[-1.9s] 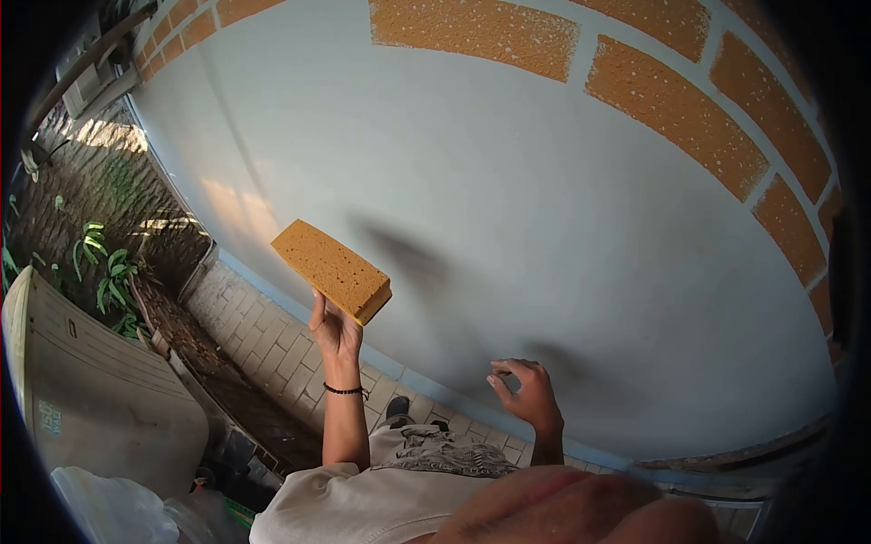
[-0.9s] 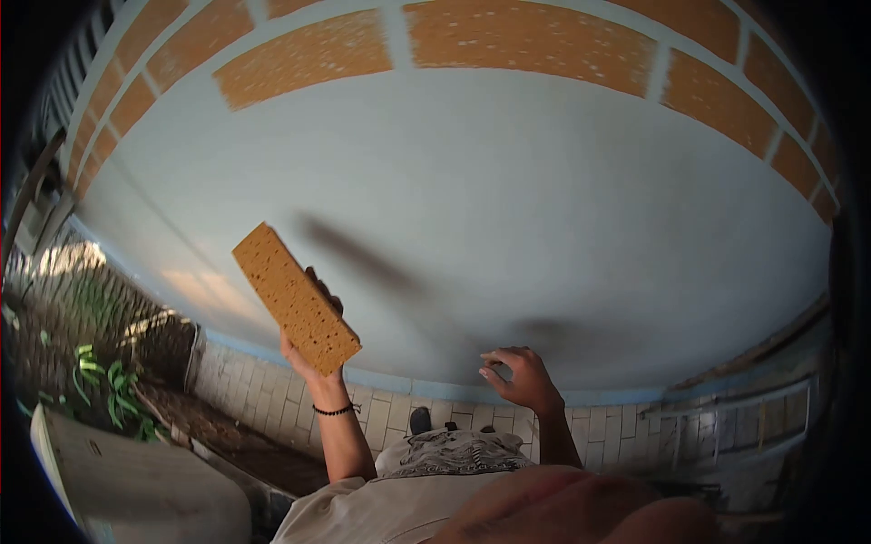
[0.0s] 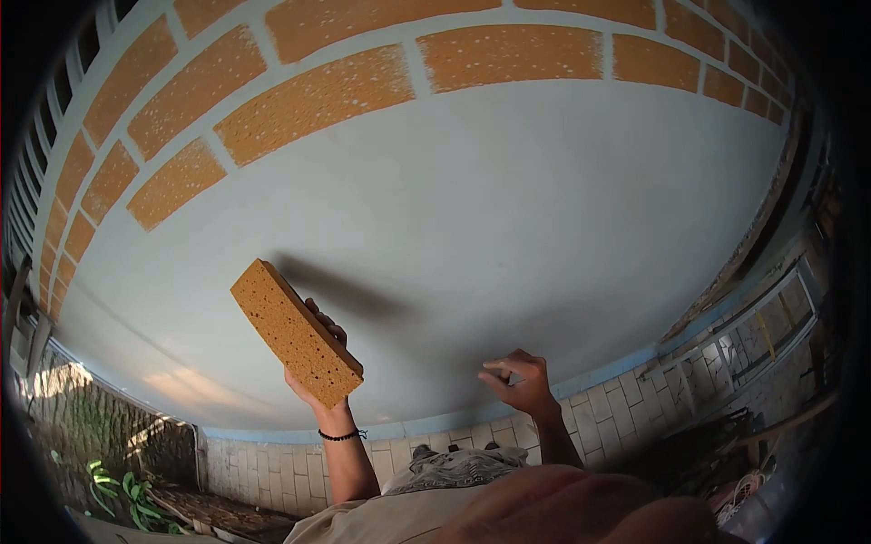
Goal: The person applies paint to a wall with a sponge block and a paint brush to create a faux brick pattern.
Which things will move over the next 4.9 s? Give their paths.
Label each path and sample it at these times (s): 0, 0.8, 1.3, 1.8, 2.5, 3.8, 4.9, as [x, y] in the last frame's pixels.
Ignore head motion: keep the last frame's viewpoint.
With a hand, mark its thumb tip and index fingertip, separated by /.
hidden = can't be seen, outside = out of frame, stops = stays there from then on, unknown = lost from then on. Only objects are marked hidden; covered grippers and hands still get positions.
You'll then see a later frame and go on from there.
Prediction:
orange rectangular sponge block: [295, 333] [370, 317] [308, 372] [291, 396] [226, 397] [386, 364] [650, 393]
left hand: [288, 339]/[299, 303] [356, 320]/[373, 282] [299, 375]/[314, 335] [283, 406]/[288, 366] [223, 401]/[224, 377] [368, 373]/[403, 347] [641, 383]/[665, 384]
right hand: [488, 373]/[488, 363] [539, 378]/[543, 374] [508, 387]/[510, 379] [444, 393]/[442, 388] [333, 418]/[332, 412] [460, 423]/[467, 417] [684, 441]/[685, 440]

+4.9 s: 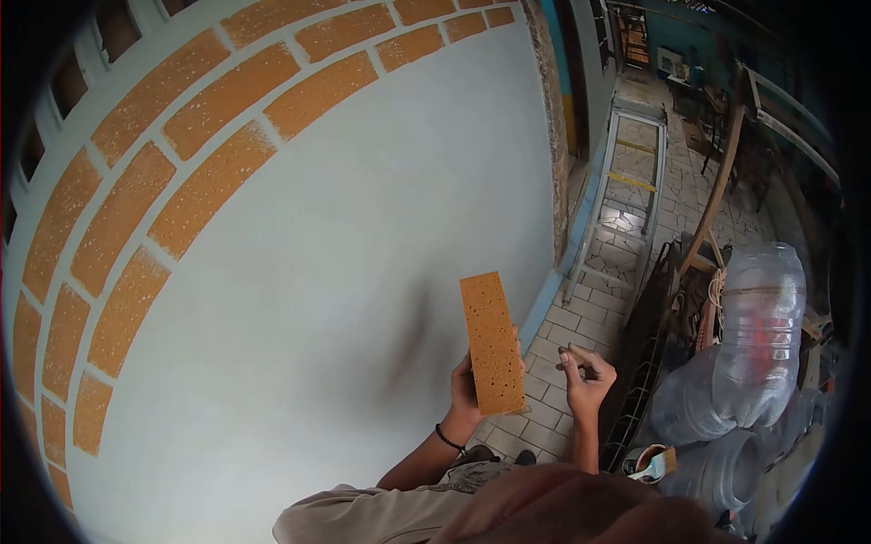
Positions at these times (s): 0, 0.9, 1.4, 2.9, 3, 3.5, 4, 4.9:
orange rectangular sponge block: [491, 343] [504, 343] [480, 373] [397, 447] [411, 450] [433, 459] [448, 450] [485, 502]
light blue paint brush with red tip: [653, 468] [653, 468] [653, 468] [653, 468] [653, 468] [653, 468] [621, 498] [617, 492]
left hand: [474, 343]/[502, 326] [487, 343]/[514, 326] [467, 375]/[494, 361] [381, 445]/[408, 437] [396, 445]/[422, 440] [418, 450]/[444, 452] [428, 440]/[454, 443] [461, 488]/[493, 494]
right hand: [567, 352]/[569, 349] [579, 356]/[582, 351] [561, 369]/[564, 364] [450, 448]/[450, 452] [451, 467]/[449, 470] [551, 531]/[560, 520] outside/[545, 529] [578, 534]/[585, 532]

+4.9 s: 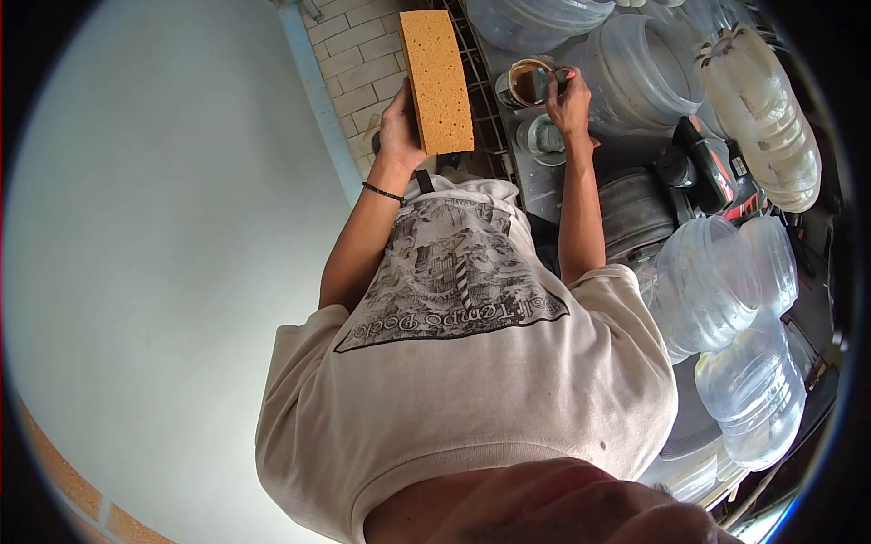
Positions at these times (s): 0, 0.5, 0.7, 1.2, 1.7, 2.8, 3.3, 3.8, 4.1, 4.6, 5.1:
orange rectangular sponge block: [437, 80] [435, 74] [438, 70] [442, 68] [454, 70] [486, 87] [474, 105] [465, 101] [458, 112] [462, 108] [465, 107]
light blue paint brush with red tip: [551, 80] [555, 83] [554, 84] [559, 86] [567, 98] [573, 89] [585, 81] [591, 82] [568, 79] [581, 81] [585, 68]
left hand: [402, 83]/[437, 68] [400, 74]/[435, 60] [403, 70]/[438, 58] [407, 66]/[443, 59] [425, 64]/[461, 62] [462, 71]/[492, 82] [465, 79]/[502, 96] [452, 80]/[491, 96] [457, 87]/[491, 104] [451, 88]/[484, 104] [452, 92]/[484, 103]
right hand: [553, 75]/[558, 71] [556, 78]/[563, 76] [556, 77]/[562, 76] [560, 79]/[568, 80] [593, 109]/[592, 110] [607, 112]/[602, 114] [630, 87]/[625, 82] [632, 82]/[627, 75] [611, 72]/[605, 67] [626, 78]/[621, 72] [630, 71]/[624, 67]

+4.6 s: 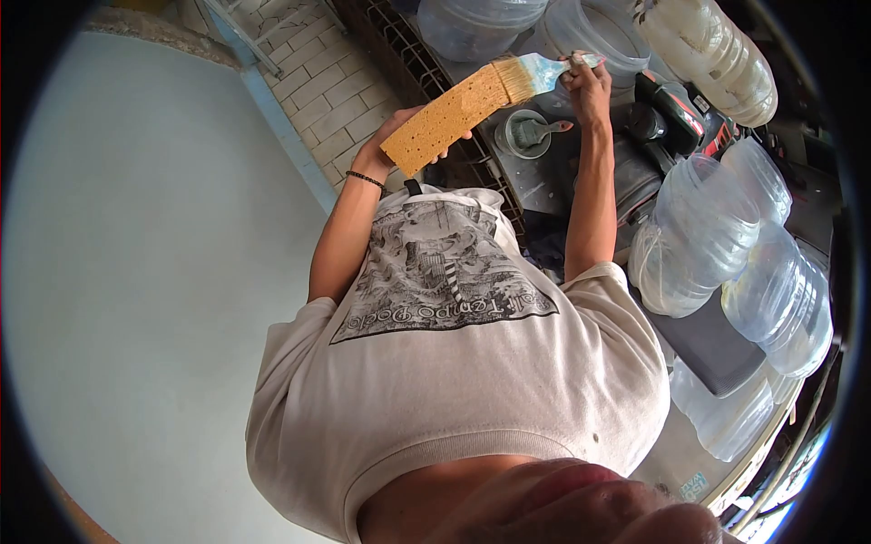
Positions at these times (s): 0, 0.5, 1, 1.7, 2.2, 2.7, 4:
orange rectangular sponge block: [444, 121] [446, 119] [434, 110] [423, 89] [404, 91] [351, 142] [385, 292]
light blue paint brush with red tip: [539, 73] [542, 62] [534, 51] [463, 68] [439, 109] [414, 231] [428, 356]
left hand: [429, 105]/[462, 112] [431, 107]/[461, 112] [412, 98]/[447, 100] [394, 84]/[424, 82] [376, 95]/[401, 84] [323, 160]/[340, 138] [360, 314]/[355, 282]
right hand: [577, 56]/[571, 52] [579, 49]/[573, 46] [577, 38]/[574, 31] [492, 81]/[491, 68] [471, 116]/[470, 107] [441, 228]/[437, 219] [438, 348]/[442, 348]

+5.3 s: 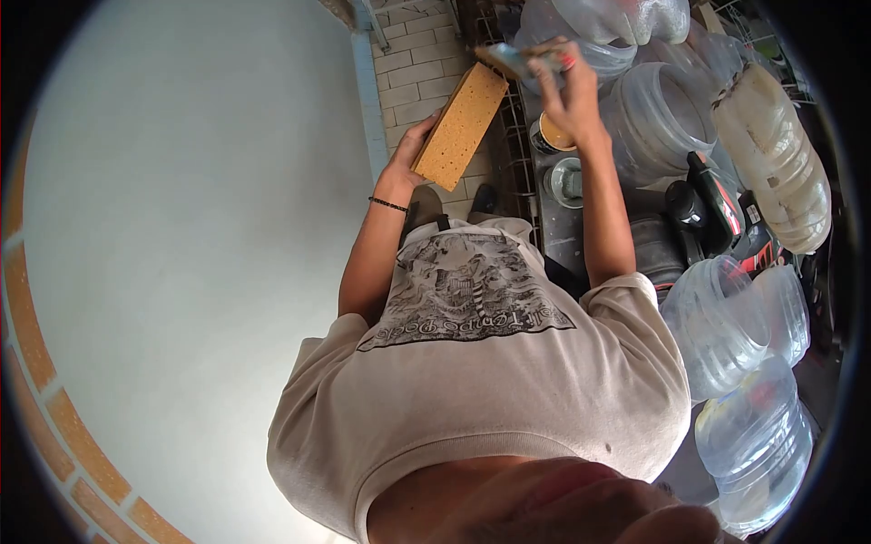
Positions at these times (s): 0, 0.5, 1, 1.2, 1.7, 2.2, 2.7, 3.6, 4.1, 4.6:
orange rectangular sponge block: [460, 126] [484, 105] [493, 115] [499, 111] [500, 107] [513, 101] [500, 87] [485, 62] [484, 68] [488, 82]
light blue paint brush with red tip: [513, 61] [503, 98] [536, 78] [501, 112] [559, 83] [539, 92] [559, 55] [493, 59] [500, 86] [493, 81]
left hand: [434, 113]/[457, 109] [463, 90]/[488, 97] [481, 92]/[503, 96] [482, 88]/[504, 94] [490, 82]/[514, 90] [503, 73]/[528, 84] [487, 63]/[512, 72] [456, 49]/[483, 52] [460, 54]/[485, 57] [466, 65]/[494, 74]
right hand: [530, 62]/[533, 53] [531, 85]/[538, 78] [541, 96]/[547, 87] [513, 122]/[523, 111] [562, 102]/[568, 92] [569, 85]/[577, 86] [572, 70]/[575, 60] [507, 79]/[514, 68] [538, 77]/[545, 71] [499, 104]/[501, 96]

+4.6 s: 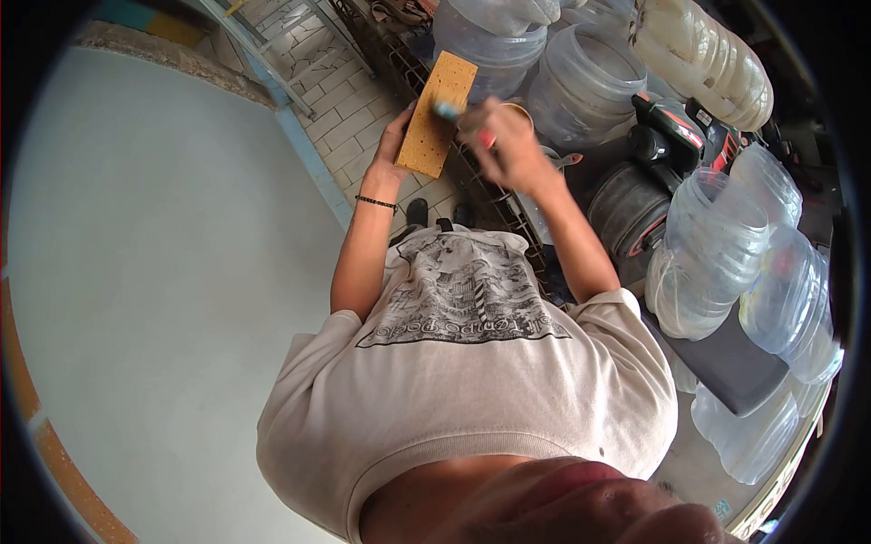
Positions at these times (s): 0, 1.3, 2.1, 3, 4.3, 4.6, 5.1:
orange rectangular sponge block: [437, 114] [447, 135] [453, 134] [429, 113] [420, 121] [423, 121] [433, 122]
light blue paint brush with red tip: [453, 116] [502, 76] [525, 64] [477, 65] [519, 114] [533, 115] [521, 117]
left hand: [411, 106]/[439, 104] [428, 116]/[447, 110] [433, 117]/[453, 114] [408, 105]/[432, 106] [397, 120]/[414, 114] [401, 118]/[417, 114] [410, 119]/[424, 114]
right hand: [466, 134]/[466, 126] [520, 74]/[524, 70] [538, 60]/[543, 55] [493, 71]/[497, 65] [523, 102]/[531, 102] [549, 106]/[555, 109] [525, 109]/[533, 107]

